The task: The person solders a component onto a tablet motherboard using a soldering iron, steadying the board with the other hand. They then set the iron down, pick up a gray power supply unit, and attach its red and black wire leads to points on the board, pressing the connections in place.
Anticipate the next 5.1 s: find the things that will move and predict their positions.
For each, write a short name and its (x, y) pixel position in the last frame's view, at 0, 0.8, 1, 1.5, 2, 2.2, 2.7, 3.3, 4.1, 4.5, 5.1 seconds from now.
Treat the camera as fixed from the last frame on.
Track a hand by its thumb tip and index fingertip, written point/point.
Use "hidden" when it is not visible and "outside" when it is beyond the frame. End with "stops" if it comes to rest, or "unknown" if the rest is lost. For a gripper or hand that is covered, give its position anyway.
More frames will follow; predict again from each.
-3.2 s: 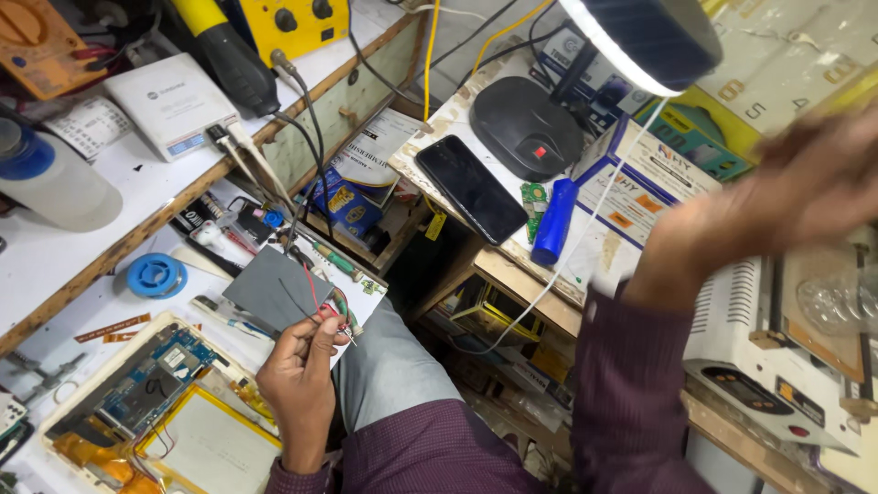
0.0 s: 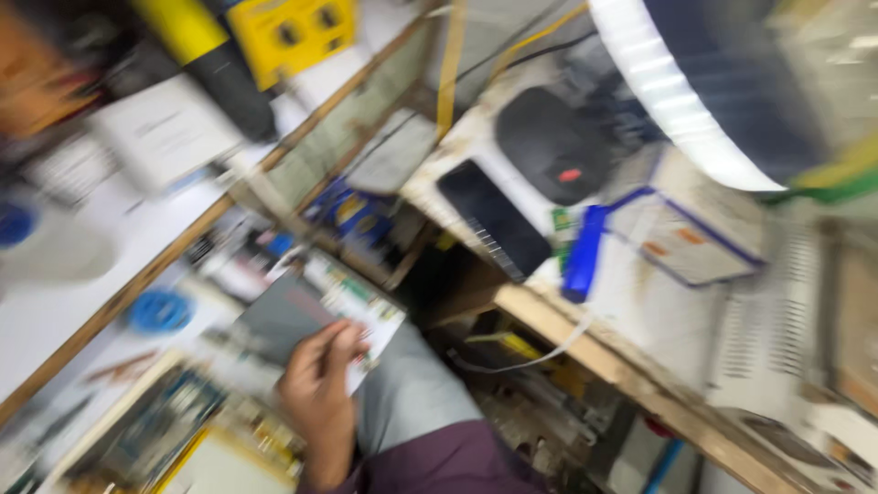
red and black wire leads: (336, 324) (336, 364) (329, 381) (333, 381) (326, 393) (332, 391) (335, 386) (336, 386) (318, 432) (298, 434) (293, 428)
left hand: (346, 334)/(346, 324) (351, 376)/(357, 368) (345, 394)/(353, 385) (343, 412)/(351, 397) (314, 411)/(312, 391) (322, 405)/(328, 395) (330, 399)/(331, 386) (330, 399)/(331, 388) (292, 448)/(284, 434) (214, 487)/(167, 489) (235, 484)/outside
right hand: outside (567, 357)/(556, 309) (496, 474)/(466, 418) (331, 389)/(322, 363) (338, 387)/(327, 376) (340, 381)/(337, 372) (344, 379)/(343, 371) (345, 378)/(344, 371) (325, 430)/(316, 418) (305, 438)/(296, 426) (302, 432)/(290, 422)

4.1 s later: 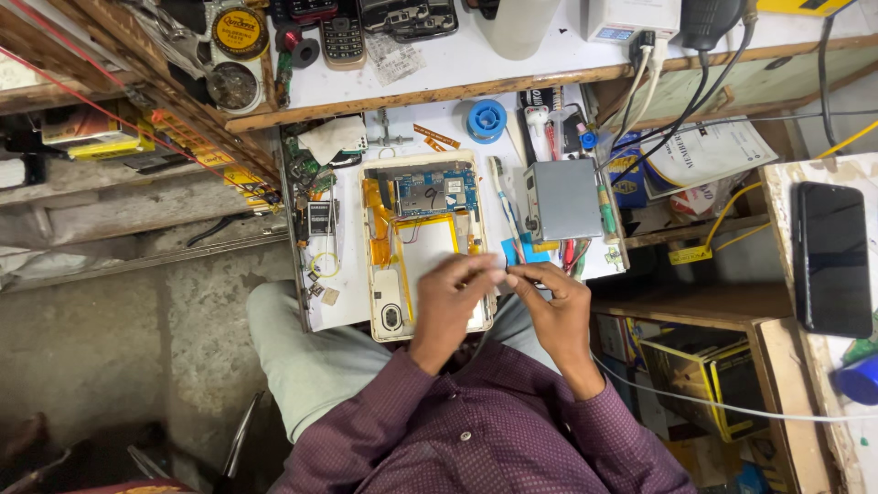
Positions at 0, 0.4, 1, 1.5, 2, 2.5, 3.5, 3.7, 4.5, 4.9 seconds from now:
red and black wire leads: (508, 274) (495, 264) (493, 257) (459, 249) (440, 252) (444, 249) (431, 241) stops
left hand: (489, 267)/(488, 254) (422, 244)/(403, 218) (432, 256)/(402, 233) (424, 245)/(413, 231) (420, 245)/(414, 234) (424, 244)/(419, 235) stops
right hand: (511, 279)/(512, 266) (497, 270)/(498, 257) (496, 265)/(494, 252) (471, 258)/(464, 246) (453, 261)/(447, 248) (457, 253)/(456, 236) (442, 241)/(442, 233) stops

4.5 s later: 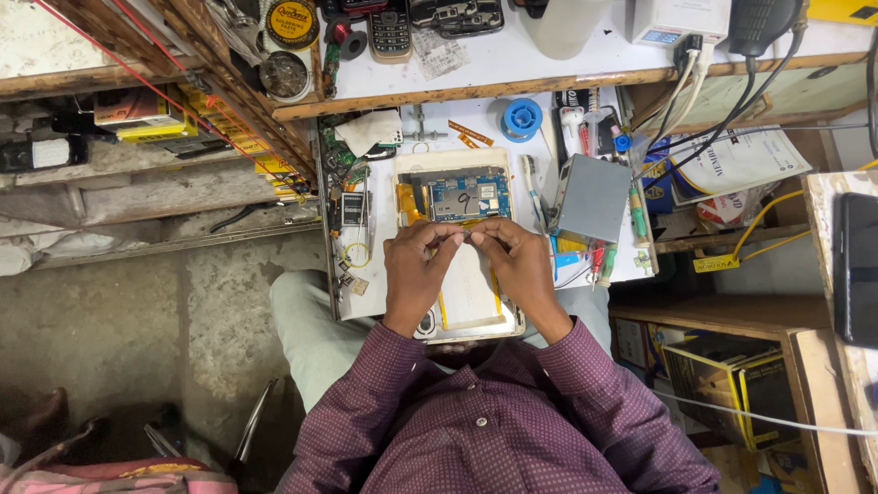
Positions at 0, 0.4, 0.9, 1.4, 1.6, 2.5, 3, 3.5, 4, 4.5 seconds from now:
red and black wire leads: (466, 237) (466, 237) (466, 237) (465, 240) (472, 240) (475, 244) (481, 246) (478, 248) (483, 244) (469, 244)
left hand: (461, 241)/(459, 235) (462, 240)/(461, 235) (464, 239)/(459, 234) (465, 245)/(458, 232) (474, 258)/(461, 252) (501, 262)/(484, 261) (503, 261)/(485, 256) (477, 251)/(468, 255) (481, 250)/(481, 244) (459, 242)/(459, 240)
right hand: (476, 237)/(474, 229) (476, 237)/(473, 227) (475, 237)/(472, 229) (476, 238)/(474, 233) (477, 234)/(476, 236) (471, 225)/(476, 222) (475, 219)/(477, 219) (473, 222)/(475, 222) (475, 223)/(476, 221) (475, 229)/(478, 225)

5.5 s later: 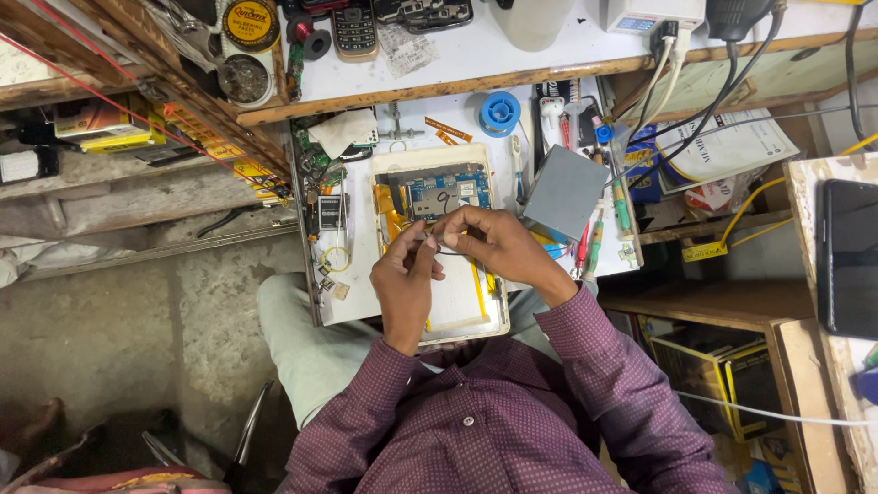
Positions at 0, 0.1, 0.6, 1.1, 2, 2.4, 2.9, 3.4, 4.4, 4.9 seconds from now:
left hand: (432, 242)/(425, 225) (432, 242)/(429, 228) (439, 245)/(438, 237) (440, 253)/(442, 247) (436, 249)/(438, 244) stops
right hand: (446, 239)/(443, 238) (446, 242)/(446, 238) (454, 241)/(457, 234) (446, 238)/(447, 239) (441, 239)/(436, 238) (441, 245)/(431, 233) (441, 237)/(436, 228) (441, 237)/(435, 230) (443, 239)/(445, 220) (443, 239)/(446, 222)

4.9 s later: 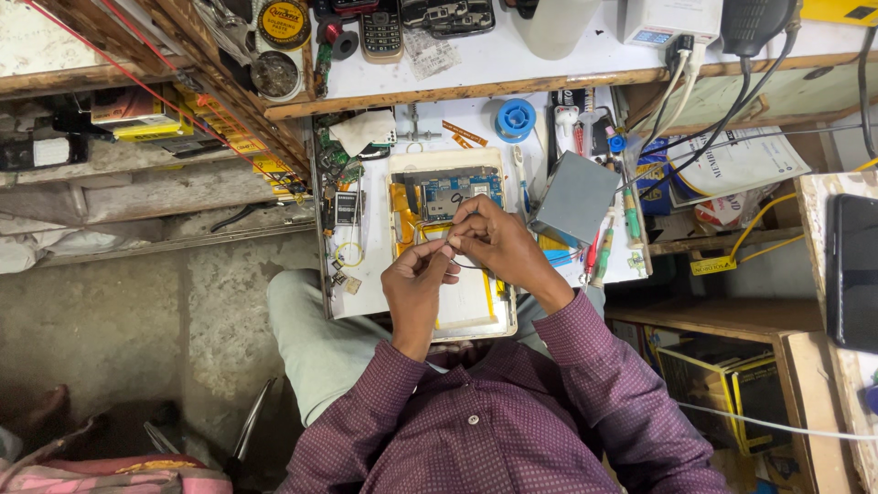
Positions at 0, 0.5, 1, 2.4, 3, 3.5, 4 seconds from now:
red and black wire leads: (456, 257) (455, 257) (460, 258) (477, 256) stops
left hand: (447, 250)/(447, 244) (445, 247)/(448, 245) (452, 250)/(449, 247) (465, 246)/(459, 241) stops
right hand: (454, 240)/(458, 223) (454, 242)/(457, 228) (461, 238)/(458, 231) (488, 232)/(483, 225) (479, 234)/(477, 226) stops

